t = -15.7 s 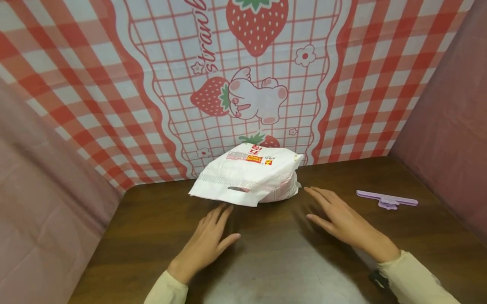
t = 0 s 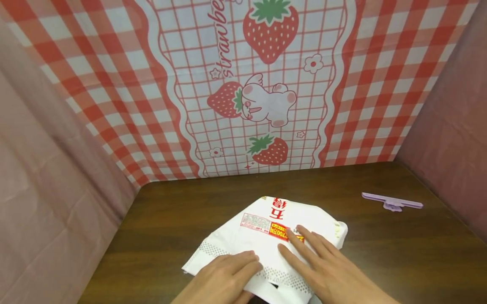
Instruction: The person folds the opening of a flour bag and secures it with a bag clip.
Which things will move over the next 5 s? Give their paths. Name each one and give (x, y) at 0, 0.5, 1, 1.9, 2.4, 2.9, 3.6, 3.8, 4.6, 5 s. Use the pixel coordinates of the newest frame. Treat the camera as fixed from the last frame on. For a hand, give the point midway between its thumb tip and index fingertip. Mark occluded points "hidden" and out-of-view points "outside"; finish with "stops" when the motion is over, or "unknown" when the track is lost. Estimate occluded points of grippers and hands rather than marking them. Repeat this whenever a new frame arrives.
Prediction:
white flour bag with red print: (270, 241) (269, 241) (268, 241) (274, 237) (278, 227) (285, 216) (286, 212) (287, 212) (284, 207) (287, 208)
left hand: (262, 277) (260, 275) (246, 261) (208, 216) (224, 215) (231, 197) (233, 180) (234, 176) (228, 175) (230, 177)

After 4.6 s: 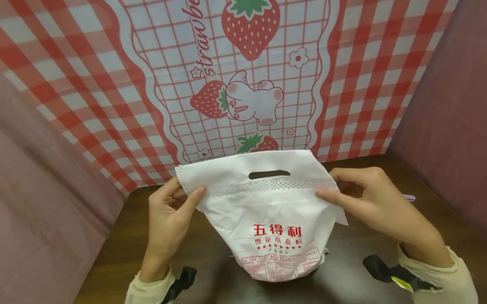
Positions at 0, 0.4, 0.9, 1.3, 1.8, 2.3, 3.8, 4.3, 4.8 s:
white flour bag with red print: (268, 213) (271, 215) (279, 218) (281, 220) (280, 230) (274, 231) (274, 233) stops
left hand: (208, 182) (210, 184) (231, 192) (298, 176) (292, 185) (283, 186) (263, 200) (260, 206) (269, 214)
right hand: (323, 194) (340, 207) (343, 208) (339, 207) (322, 207) (324, 210) (342, 223) (335, 231) (314, 216)

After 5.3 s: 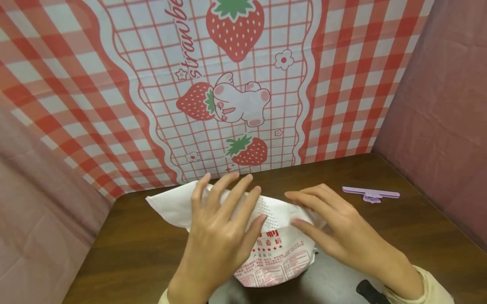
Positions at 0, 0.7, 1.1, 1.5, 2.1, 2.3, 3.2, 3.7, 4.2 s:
white flour bag with red print: (266, 238) (262, 238) (261, 238) (259, 236) stops
left hand: (266, 201) (261, 206) (259, 206) (255, 206) (250, 205) stops
right hand: (292, 212) (297, 221) (301, 219) (304, 219) (311, 219) (311, 219) (310, 219) (314, 219) (303, 219)

